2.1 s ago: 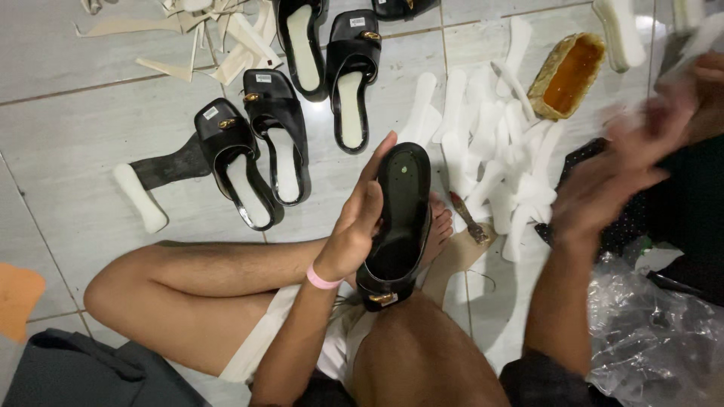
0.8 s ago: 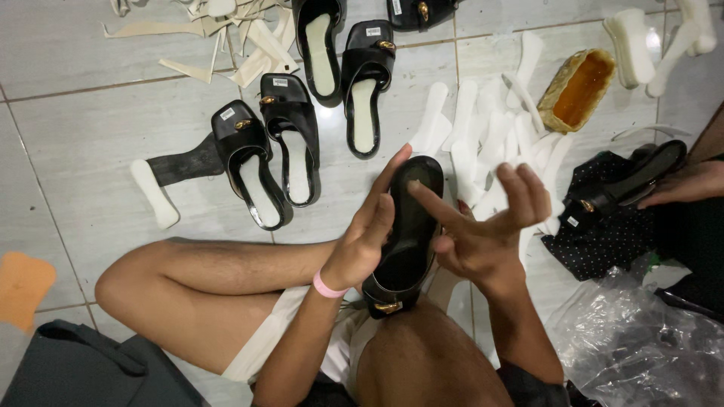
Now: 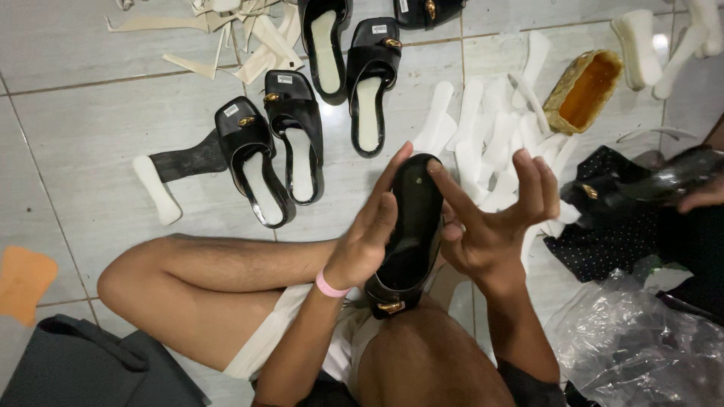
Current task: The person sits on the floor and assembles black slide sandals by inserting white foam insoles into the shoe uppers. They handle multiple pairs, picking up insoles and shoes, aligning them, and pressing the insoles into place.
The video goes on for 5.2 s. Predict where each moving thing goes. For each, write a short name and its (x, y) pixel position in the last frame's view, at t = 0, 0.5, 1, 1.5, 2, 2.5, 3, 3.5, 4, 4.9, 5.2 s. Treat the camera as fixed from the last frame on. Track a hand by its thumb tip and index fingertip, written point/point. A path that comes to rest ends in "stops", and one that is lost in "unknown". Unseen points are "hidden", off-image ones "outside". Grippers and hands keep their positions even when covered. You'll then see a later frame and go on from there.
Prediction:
left hand: (388, 194)/(408, 148) (388, 197)/(406, 150) (386, 192)/(403, 149) (385, 194)/(402, 148) (378, 187)/(397, 144) (377, 182)/(396, 141) (385, 186)/(397, 144) (396, 233)/(434, 199) (400, 251)/(430, 195) (400, 253)/(428, 191) (400, 256)/(430, 197)
right hand: (445, 221)/(440, 170) (443, 214)/(439, 168) (444, 203)/(437, 174) (440, 206)/(428, 166) (412, 224)/(399, 183) (440, 200)/(423, 177) (435, 207)/(440, 182) (593, 111)/(573, 103) (607, 122)/(595, 109) (500, 248)/(442, 203) (494, 232)/(444, 192)

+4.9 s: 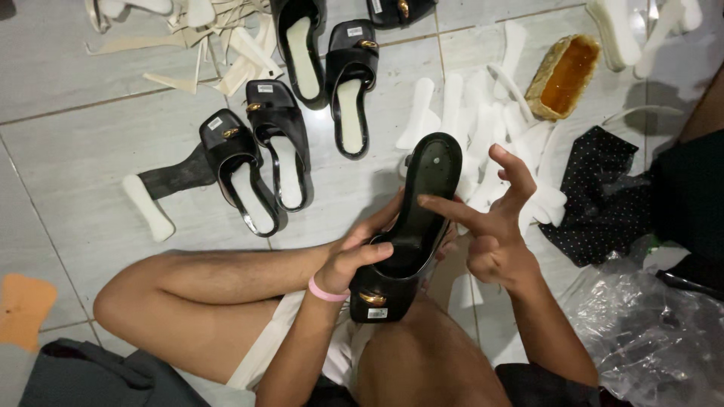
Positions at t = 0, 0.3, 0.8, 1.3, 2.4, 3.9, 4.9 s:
black slide sandal with gold buckle: (407, 232) (410, 233) (404, 229) (403, 227) (404, 232) (406, 229) (384, 231)
left hand: (390, 251)/(416, 188) (391, 255)/(418, 194) (391, 250)/(411, 187) (387, 248)/(413, 186) (382, 254)/(421, 193) (386, 246)/(418, 190) (281, 173)/(384, 161)
right hand: (488, 238)/(430, 198) (481, 223)/(431, 187) (442, 248)/(419, 209) (443, 239)/(416, 194) (464, 212)/(442, 155) (455, 205)/(436, 152) (542, 158)/(481, 116)

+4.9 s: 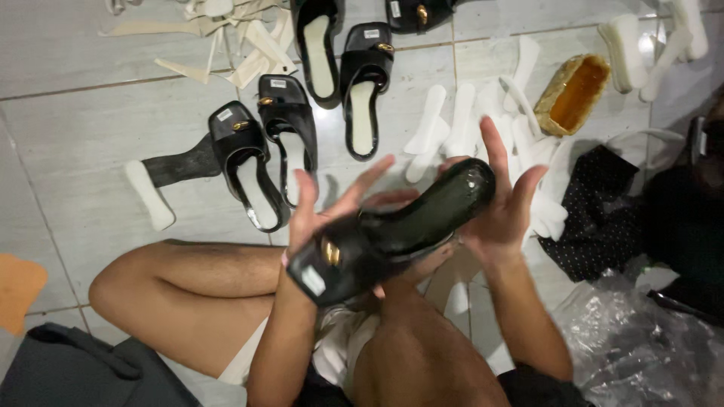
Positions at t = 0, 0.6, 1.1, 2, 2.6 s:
black slide sandal with gold buckle: (388, 234) (317, 178) (311, 177) (286, 172) (291, 175)
left hand: (289, 169)/(393, 165) (238, 185)/(319, 138) (235, 177)/(317, 134) (197, 169)/(278, 119) (207, 171)/(290, 124)
right hand: (549, 173)/(491, 126) (411, 276)/(398, 221) (378, 275)/(365, 215) (398, 275)/(385, 227) (364, 269)/(348, 219)

